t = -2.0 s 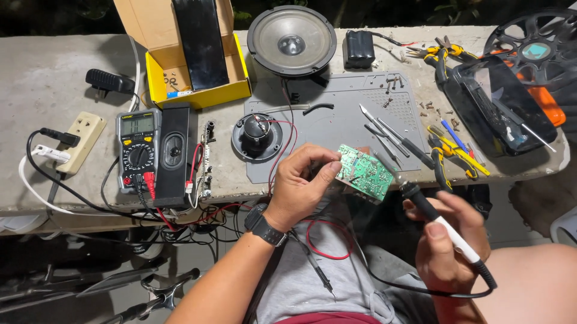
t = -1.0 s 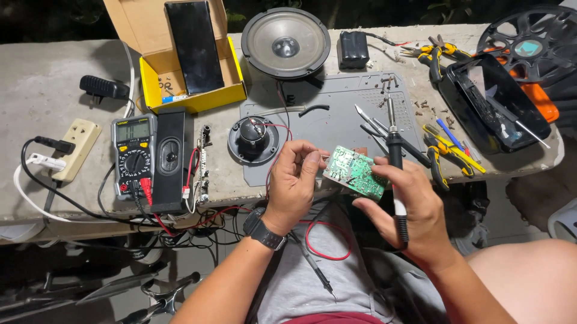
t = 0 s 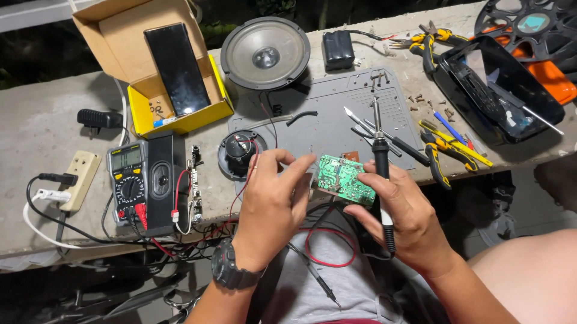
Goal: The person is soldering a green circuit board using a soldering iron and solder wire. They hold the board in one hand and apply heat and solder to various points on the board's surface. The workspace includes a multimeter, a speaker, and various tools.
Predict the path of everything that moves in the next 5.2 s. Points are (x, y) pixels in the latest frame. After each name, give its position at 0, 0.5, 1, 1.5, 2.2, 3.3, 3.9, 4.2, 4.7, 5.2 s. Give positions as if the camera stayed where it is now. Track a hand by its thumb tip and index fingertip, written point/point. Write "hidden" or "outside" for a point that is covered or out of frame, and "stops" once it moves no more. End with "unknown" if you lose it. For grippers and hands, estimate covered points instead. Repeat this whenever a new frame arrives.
green circuit board: (346, 179) (349, 179) (350, 179) (349, 180) (348, 182) (340, 188) stops
black and white soldering iron: (382, 171) (384, 171) (383, 171) (382, 174) (381, 175) (366, 184) stops
left hand: (306, 180)/(313, 156) (318, 184)/(326, 181) (320, 177)/(314, 191) (316, 176)/(314, 181) (318, 189)/(309, 199) (322, 200)/(315, 206) (317, 198)/(308, 202) (315, 198)/(302, 215) (311, 188)/(297, 208) (311, 194)/(310, 191)
right hand: (350, 208)/(362, 175) (353, 207)/(362, 175) (352, 208)/(362, 175) (352, 208)/(361, 177) (352, 207)/(360, 180) (348, 207)/(345, 189) stops

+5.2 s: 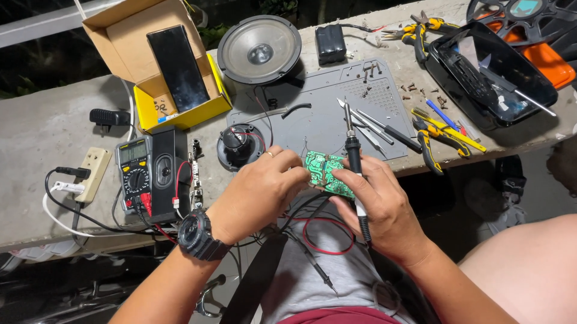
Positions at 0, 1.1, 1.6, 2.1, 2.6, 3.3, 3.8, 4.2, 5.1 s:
black and white soldering iron: (356, 168) (355, 169) (356, 171) (356, 173) (355, 175) (356, 176) (357, 173) (360, 172) (373, 171)
left hand: (302, 179)/(301, 177) (298, 181)/(294, 188) (299, 185)/(300, 204) (287, 187)/(289, 206) (308, 192)/(305, 186) (309, 184)/(309, 182) (306, 180)/(311, 182) (304, 183)/(297, 174) (321, 199)/(323, 193)
right hand: (334, 194)/(335, 170) (332, 195)/(335, 172) (331, 196)/(335, 174) (330, 198)/(335, 176) (323, 202)/(334, 177) (320, 206)/(335, 178) (321, 204)/(337, 176) (322, 204)/(340, 174) (335, 200)/(355, 169)

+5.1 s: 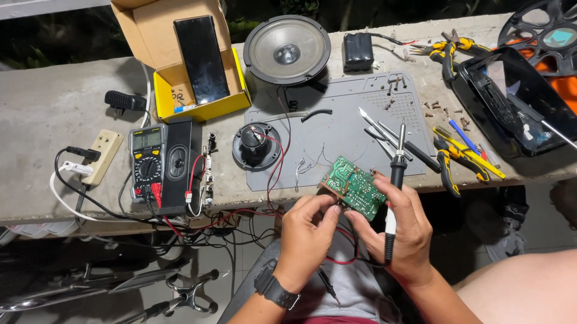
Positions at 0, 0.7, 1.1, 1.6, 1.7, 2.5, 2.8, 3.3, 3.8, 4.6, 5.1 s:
green circuit board: (354, 188) (384, 188) (394, 191) (384, 196) (374, 199) (351, 203) (334, 201) (335, 206) (331, 209) (327, 208) (317, 204)
black and white soldering iron: (396, 187) (454, 185) (468, 193) (450, 201) (434, 206) (402, 211) (377, 224) (377, 227) (374, 230) (368, 223) (359, 220)
left hand: (336, 208)/(338, 203) (349, 216)/(349, 220) (358, 224)/(341, 224) (353, 226)/(346, 237) (346, 221)/(339, 240) (340, 217)/(321, 198) (317, 204)/(314, 203) (323, 209)/(316, 201) (321, 208)/(319, 208) (313, 205)/(314, 203) (308, 196)/(307, 197)
right hand: (352, 211)/(378, 183) (382, 228)/(433, 189) (390, 239)/(444, 196) (375, 246)/(426, 206) (363, 245)/(412, 210) (338, 236)/(377, 211) (337, 242)/(354, 230) (339, 243)/(352, 235) (336, 243)/(350, 239) (330, 243)/(345, 232) (321, 246)/(340, 226)

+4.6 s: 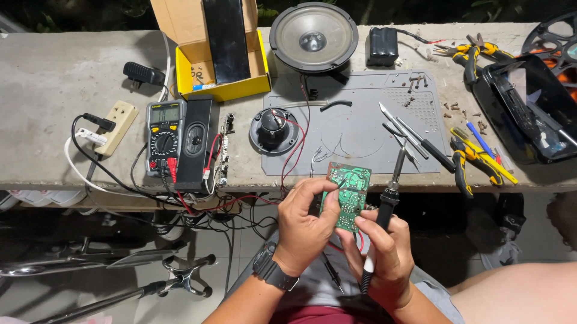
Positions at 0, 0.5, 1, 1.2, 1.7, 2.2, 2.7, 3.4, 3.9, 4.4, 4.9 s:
green circuit board: (345, 196) (335, 191) (322, 197) stops
black and white soldering iron: (384, 214) (376, 210) (441, 179) (438, 178) (428, 179) (418, 179) (416, 179) (414, 177) (422, 181) (413, 188) (408, 190)
left hand: (331, 192)/(334, 189) (326, 183)/(325, 184) (316, 187)/(313, 190) (316, 188)/(314, 189) (316, 191)/(316, 190) (318, 187)/(319, 186) (319, 187)/(321, 187) (319, 187)/(321, 187) (319, 186)/(320, 187) (316, 188)/(316, 187) (314, 188)/(315, 187)
right hand: (343, 231)/(361, 221) (335, 234)/(357, 215) (445, 179)/(439, 166) (455, 175)/(431, 171) (432, 172)/(422, 170) (421, 170)/(410, 170) (420, 169)/(409, 170) (418, 167)/(407, 168) (428, 172)/(414, 174) (418, 182)/(406, 180) (412, 183)/(402, 181)

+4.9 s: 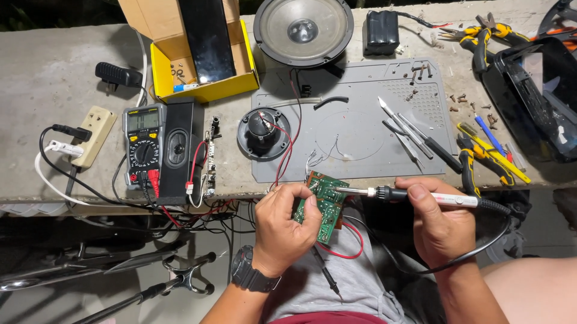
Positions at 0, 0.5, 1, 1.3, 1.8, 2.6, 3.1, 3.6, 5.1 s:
black and white soldering iron: (410, 195) (412, 195) (415, 196) (411, 196) (406, 196) (405, 196) (404, 196) (405, 197) (427, 186)
right hand: (414, 188)/(404, 185) (416, 187)/(403, 184) (420, 188)/(407, 183) (415, 190)/(404, 188) (411, 189)/(401, 187) (409, 190)/(401, 188) (409, 190)/(401, 189) (409, 189)/(401, 188) (442, 178)/(425, 176)

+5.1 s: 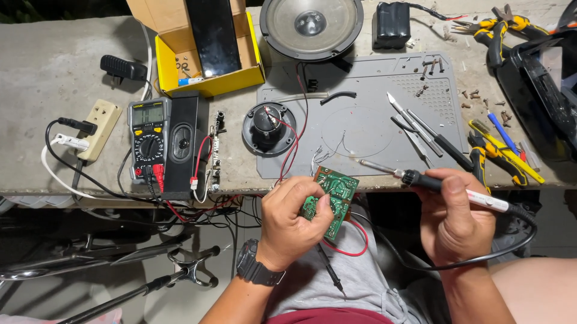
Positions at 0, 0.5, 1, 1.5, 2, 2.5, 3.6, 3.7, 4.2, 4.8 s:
black and white soldering iron: (436, 184) (441, 186) (439, 190) (442, 189) (443, 189) (443, 189) (425, 193) (421, 194) (409, 196) (406, 196)
right hand: (452, 177)/(435, 175) (471, 196)/(447, 179) (463, 195)/(444, 183) (469, 195)/(448, 181) (468, 193)/(450, 181) (469, 193)/(449, 181) (429, 195)/(423, 182) (423, 197)/(417, 184) (412, 197)/(407, 186) (409, 196)/(405, 185)

